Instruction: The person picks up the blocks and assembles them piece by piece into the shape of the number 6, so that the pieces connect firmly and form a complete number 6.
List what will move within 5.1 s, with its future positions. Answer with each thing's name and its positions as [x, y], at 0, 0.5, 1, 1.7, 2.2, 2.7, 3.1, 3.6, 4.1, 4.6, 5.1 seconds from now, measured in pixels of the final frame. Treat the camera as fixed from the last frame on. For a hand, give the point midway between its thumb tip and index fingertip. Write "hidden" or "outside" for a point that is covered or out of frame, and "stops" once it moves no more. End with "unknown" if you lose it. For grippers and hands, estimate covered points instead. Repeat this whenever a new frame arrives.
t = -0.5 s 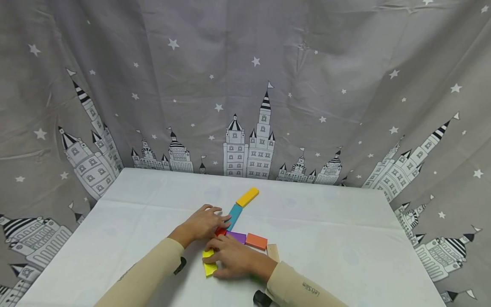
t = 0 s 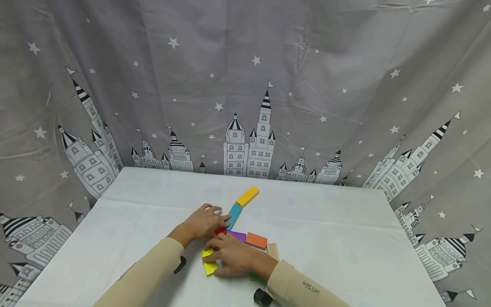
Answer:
green block: [258, 279] [258, 279] [262, 275] [262, 275] [250, 277] [234, 280] [227, 283] [224, 283] stops
right hand: [198, 266] [223, 268] [250, 282] [252, 283] [239, 286] [224, 290] [217, 292] [216, 293] [215, 292] [222, 277] [251, 258]

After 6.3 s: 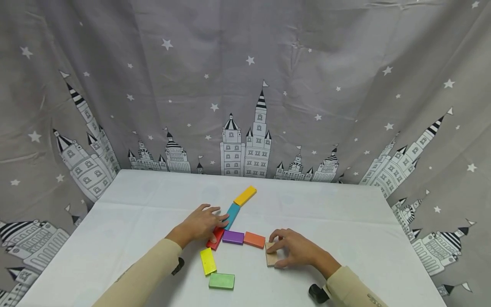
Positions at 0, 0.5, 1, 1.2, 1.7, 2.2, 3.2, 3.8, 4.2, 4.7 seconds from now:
natural wood block: [272, 254] [272, 255] [268, 261] [266, 263] [259, 266] [251, 270] [245, 274] stops
right hand: [261, 259] [259, 261] [255, 266] [253, 267] [245, 270] [237, 274] [230, 278] [230, 280] [231, 278] [248, 248]

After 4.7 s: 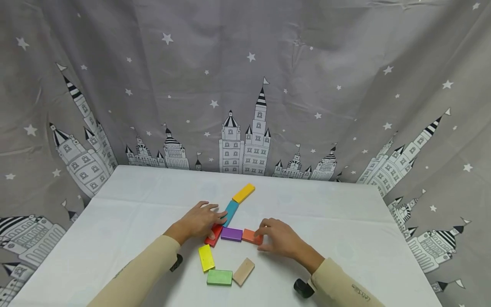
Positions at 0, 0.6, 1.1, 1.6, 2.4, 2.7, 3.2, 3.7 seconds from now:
orange block: [252, 236] [253, 237] [252, 237] [253, 239] [254, 241] [252, 244] [251, 246] [249, 246]
right hand: [246, 245] [246, 245] [245, 245] [244, 245] [243, 246] [241, 248] [239, 250] [238, 250]

